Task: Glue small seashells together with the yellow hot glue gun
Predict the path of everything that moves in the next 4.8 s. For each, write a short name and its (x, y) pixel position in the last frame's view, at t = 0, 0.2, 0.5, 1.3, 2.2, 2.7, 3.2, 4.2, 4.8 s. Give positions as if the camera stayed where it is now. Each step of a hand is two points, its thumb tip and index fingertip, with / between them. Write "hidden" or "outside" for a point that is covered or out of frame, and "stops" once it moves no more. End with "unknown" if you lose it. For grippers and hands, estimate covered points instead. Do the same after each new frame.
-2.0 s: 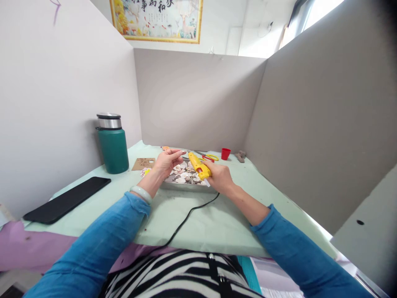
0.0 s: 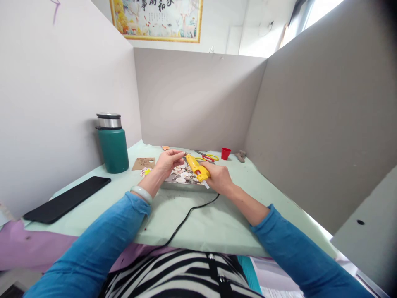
yellow hot glue gun: (197, 168) (198, 168) (199, 166) (197, 168) (197, 168) (199, 167) (197, 168) (203, 170) (207, 170)
right hand: (206, 174)/(199, 166) (206, 174)/(199, 165) (208, 174)/(201, 164) (206, 175)/(199, 167) (206, 175)/(199, 166) (207, 174)/(200, 165) (206, 175)/(199, 167) (207, 176)/(206, 172) (205, 175)/(208, 171)

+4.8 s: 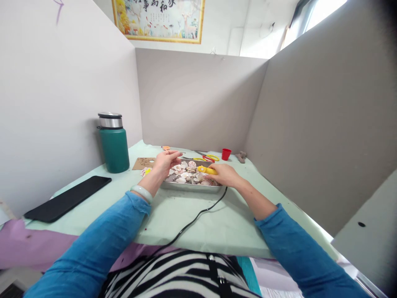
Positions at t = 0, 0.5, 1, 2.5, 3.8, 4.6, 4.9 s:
yellow hot glue gun: (208, 171) (202, 179) stops
small grayish seashell: (182, 155) (182, 155) (179, 153) (192, 159) stops
left hand: (181, 153)/(179, 153) (181, 153)/(178, 153) (179, 151)/(176, 150) (193, 160)/(192, 159) stops
right hand: (205, 176)/(208, 172) (200, 163)/(200, 165) (184, 167)/(184, 168) (198, 162)/(195, 157) stops

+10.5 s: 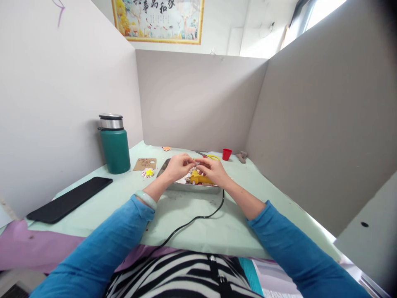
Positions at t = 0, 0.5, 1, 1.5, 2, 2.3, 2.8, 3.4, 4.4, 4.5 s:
left hand: (193, 164)/(195, 165) (193, 159)/(194, 156) (198, 164)/(196, 161) (197, 162)/(195, 160) (197, 163)/(194, 162) (196, 163)/(195, 163) (197, 163)/(195, 163) (198, 163)/(196, 159) (198, 169)/(199, 154) (198, 168)/(200, 156)
right hand: (198, 166)/(193, 162) (199, 164)/(197, 158) (199, 162)/(195, 159) (200, 162)/(199, 158) (198, 163)/(199, 163) (198, 164)/(199, 163) (198, 164)/(199, 164) stops

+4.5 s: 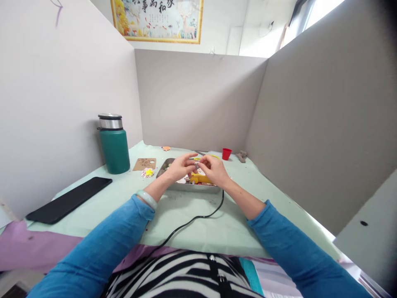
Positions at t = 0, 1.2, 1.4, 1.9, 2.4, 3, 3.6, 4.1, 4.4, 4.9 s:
left hand: (198, 168)/(199, 156) (195, 165)/(196, 165) (195, 165)/(197, 165) (195, 166)/(198, 166) (200, 163)/(200, 158) (198, 162)/(198, 161) (197, 163)/(197, 163) (198, 164)/(199, 160) (198, 161)/(194, 160) (197, 162)/(194, 162)

